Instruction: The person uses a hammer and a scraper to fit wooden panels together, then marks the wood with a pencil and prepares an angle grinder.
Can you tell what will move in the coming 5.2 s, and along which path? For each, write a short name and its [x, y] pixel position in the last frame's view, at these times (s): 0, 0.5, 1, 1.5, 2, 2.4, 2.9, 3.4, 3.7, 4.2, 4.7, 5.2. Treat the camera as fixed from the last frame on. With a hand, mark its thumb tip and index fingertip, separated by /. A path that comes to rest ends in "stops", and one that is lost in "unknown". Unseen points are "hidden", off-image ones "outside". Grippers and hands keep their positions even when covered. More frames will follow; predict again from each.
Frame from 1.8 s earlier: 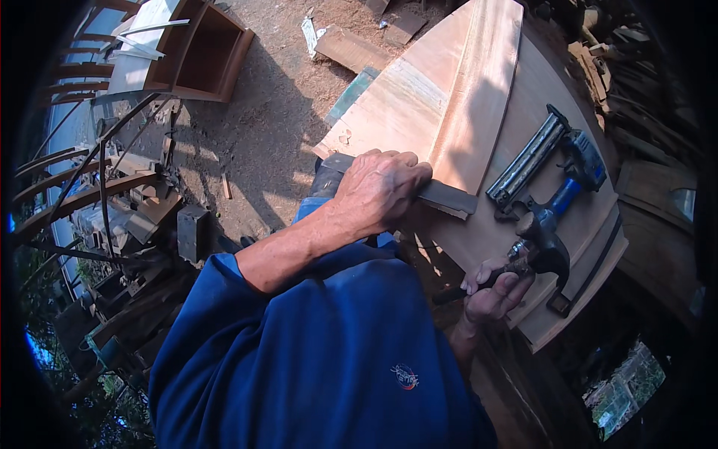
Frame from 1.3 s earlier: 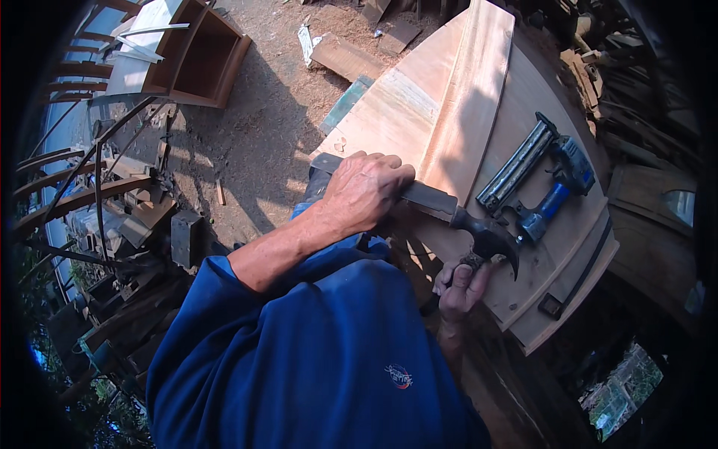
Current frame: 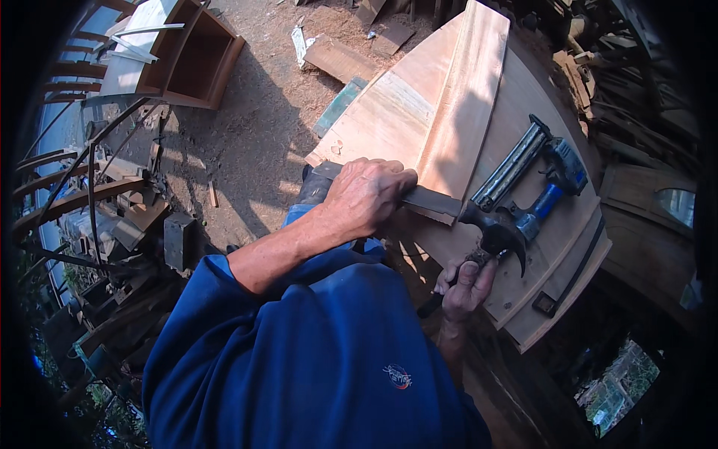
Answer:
claw hammer with dark handle: [478, 259] [473, 262] [468, 259] [464, 260] [464, 254] [495, 267] [461, 269] [496, 279] [475, 273] [491, 270] [491, 271] [470, 267]
flat metal scraper blade: [393, 192] [388, 193] [385, 189] [383, 186] [382, 185] [383, 189] [374, 182] [383, 192] [382, 190] [382, 188] [378, 191] [381, 185]
left hand: [400, 196]/[395, 189] [397, 199]/[393, 192] [394, 194]/[392, 188] [391, 190]/[391, 186] [388, 186]/[388, 183] [391, 194]/[391, 187] [385, 186]/[384, 179] [395, 201]/[391, 193] [394, 197]/[388, 189] [388, 192]/[390, 188] stops
right hand: [474, 264]/[480, 236] [467, 265]/[472, 242] [463, 263]/[463, 245] [459, 266]/[462, 241] [460, 258]/[460, 237] [492, 275]/[494, 252] [453, 271]/[453, 249] [496, 290]/[501, 258] [475, 279]/[473, 255] [489, 278]/[493, 251] [485, 278]/[488, 257] [467, 271]/[470, 250]

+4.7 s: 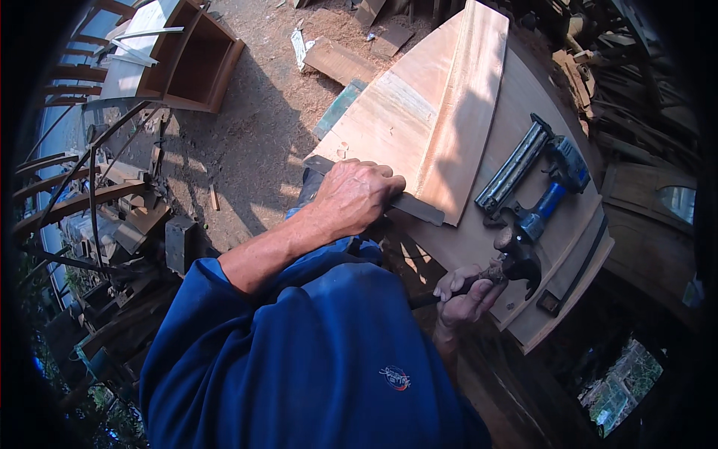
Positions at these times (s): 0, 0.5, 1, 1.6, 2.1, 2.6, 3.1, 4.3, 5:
claw hammer with dark handle: [494, 273] [472, 269] [456, 265] [508, 280] [504, 286] [513, 281] [505, 275] [437, 207] [492, 282]
flat metal scraper blade: [379, 192] [382, 187] [369, 180] [295, 130] [287, 131] [290, 114] [317, 202] [351, 131] [400, 249]
left hand: [385, 198]/[388, 192] [387, 197]/[389, 188] [377, 186]/[378, 182] [329, 142]/[310, 150] [313, 143]/[291, 150] [319, 129]/[301, 126] [328, 201]/[345, 180] [370, 160]/[366, 137] [404, 263]/[425, 247]
right hand: [488, 279]/[490, 258] [469, 273]/[472, 252] [445, 263]/[451, 239] [497, 289]/[508, 261] [490, 293]/[504, 265] [501, 291]/[516, 261] [493, 283]/[506, 254] [421, 218]/[425, 196] [480, 283]/[490, 267]

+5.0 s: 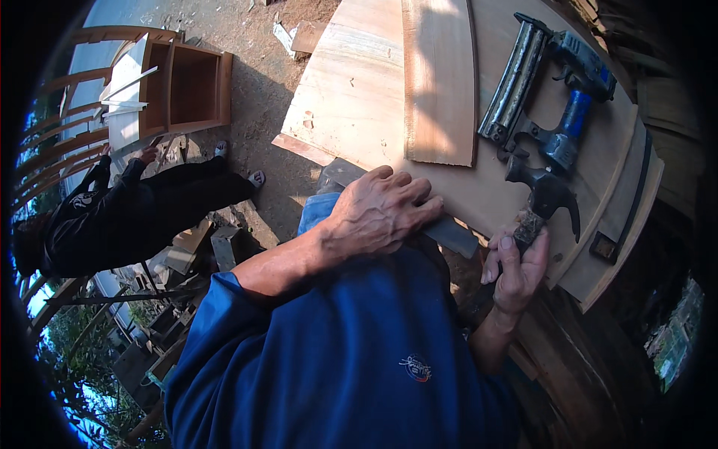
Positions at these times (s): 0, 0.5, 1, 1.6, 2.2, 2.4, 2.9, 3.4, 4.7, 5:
claw hammer with dark handle: [525, 232] [518, 247] [518, 245] [519, 247] [518, 245] [519, 244] [522, 246] [510, 258] [543, 264] [540, 278]
flat metal scraper blade: [406, 211] [408, 206] [405, 201] [411, 195] [412, 191] [412, 189] [411, 191] [410, 194] [400, 228] [381, 226]
left hand: [414, 227]/[435, 204] [421, 218]/[430, 198] [419, 213]/[427, 194] [433, 212]/[445, 180] [433, 202]/[448, 175] [435, 200]/[448, 173] [432, 201]/[446, 174] [431, 203]/[445, 177] [411, 240]/[432, 220] [397, 262]/[419, 222]
right hand: [510, 236]/[520, 214] [502, 252]/[511, 232] [502, 251]/[511, 229] [502, 252]/[514, 227] [500, 253]/[510, 226] [502, 252]/[513, 226] [510, 254]/[517, 227] [510, 264]/[501, 238] [538, 278]/[542, 239] [524, 290]/[542, 252]

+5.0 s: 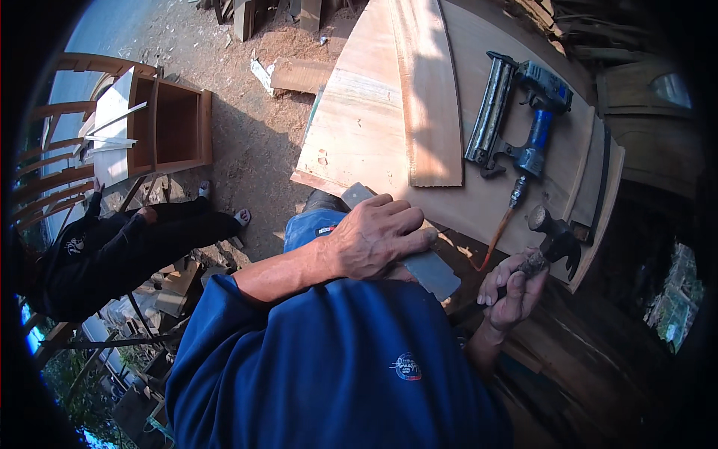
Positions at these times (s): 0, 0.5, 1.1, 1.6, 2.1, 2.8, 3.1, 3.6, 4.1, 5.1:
claw hammer with dark handle: [532, 264] [456, 368] [322, 404] [290, 395] [293, 390] [266, 392] [271, 365] [258, 370] [259, 373] [258, 383]
flat metal scraper blade: [402, 244] [364, 253] [347, 265] [332, 262] [311, 263] [306, 257] [307, 258] [304, 253] [308, 250] [309, 260]
left hand: [419, 271]/[433, 236] [355, 279]/[369, 285] [334, 276]/[360, 285] [328, 271]/[352, 280] [309, 269]/[327, 280] [304, 262]/[321, 272] [304, 263]/[318, 271] [300, 259]/[318, 265] [301, 255]/[321, 259] [307, 264]/[324, 268]
right hand: [521, 275]/[529, 244] [447, 366]/[482, 342] [323, 403]/[356, 396] [286, 405]/[319, 394] [287, 398]/[323, 385] [239, 388]/[270, 370] [251, 361]/[287, 361] [260, 336]/[277, 356] [273, 321]/[272, 340] [240, 354]/[261, 365]

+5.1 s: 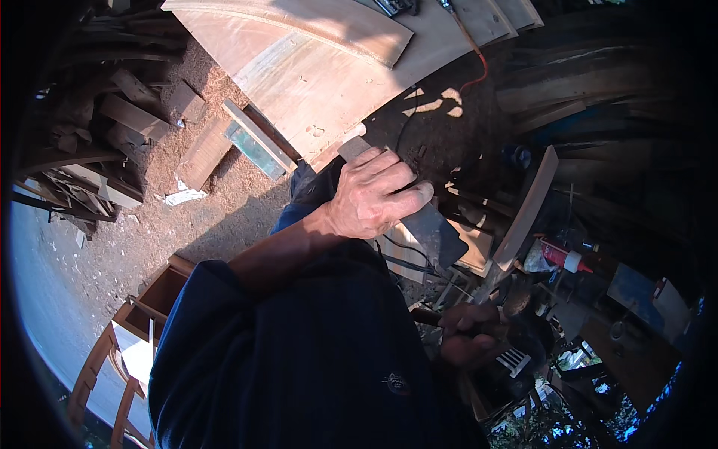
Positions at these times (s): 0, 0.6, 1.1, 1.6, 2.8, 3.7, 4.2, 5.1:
claw hammer with dark handle: [491, 330] [471, 318] [489, 338] [483, 319] [499, 311] [505, 314] [505, 306] [511, 305]
flat metal scraper blade: [406, 202] [405, 201] [406, 199] [398, 195] [414, 199] [414, 184] [422, 187] [417, 181]
left hand: [408, 208]/[423, 191] [408, 210]/[420, 191] [407, 208]/[418, 191] [404, 203]/[415, 186] [420, 209]/[427, 197] [422, 191]/[430, 172] stops
right hand: [457, 332]/[474, 319] [438, 282]/[460, 300] [448, 323]/[454, 314] [445, 313]/[465, 299] [493, 328]/[497, 290] [492, 321]/[506, 289] [493, 321]/[511, 279] [507, 309]/[489, 289]

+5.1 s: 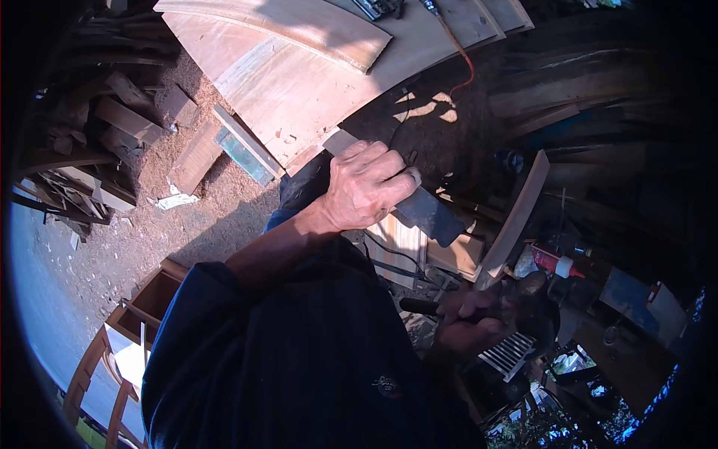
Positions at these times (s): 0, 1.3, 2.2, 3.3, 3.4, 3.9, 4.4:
claw hammer with dark handle: [494, 314] [493, 310] [520, 318] [511, 290] [509, 288] [502, 281] [500, 274]
flat metal scraper blade: [396, 187] [394, 184] [390, 174] [311, 134] [309, 130] [309, 122] [391, 180]
left hand: [404, 201]/[409, 179] [398, 193]/[400, 176] [409, 189]/[406, 161] [333, 132]/[328, 118] [329, 131]/[323, 119] [311, 131]/[305, 124] [423, 232]/[409, 163]
right hand: [488, 318]/[471, 298] [483, 319]/[490, 290] [529, 338]/[533, 299] [522, 301]/[515, 268] [521, 296]/[511, 266] [511, 278]/[507, 256] [509, 272]/[503, 250]

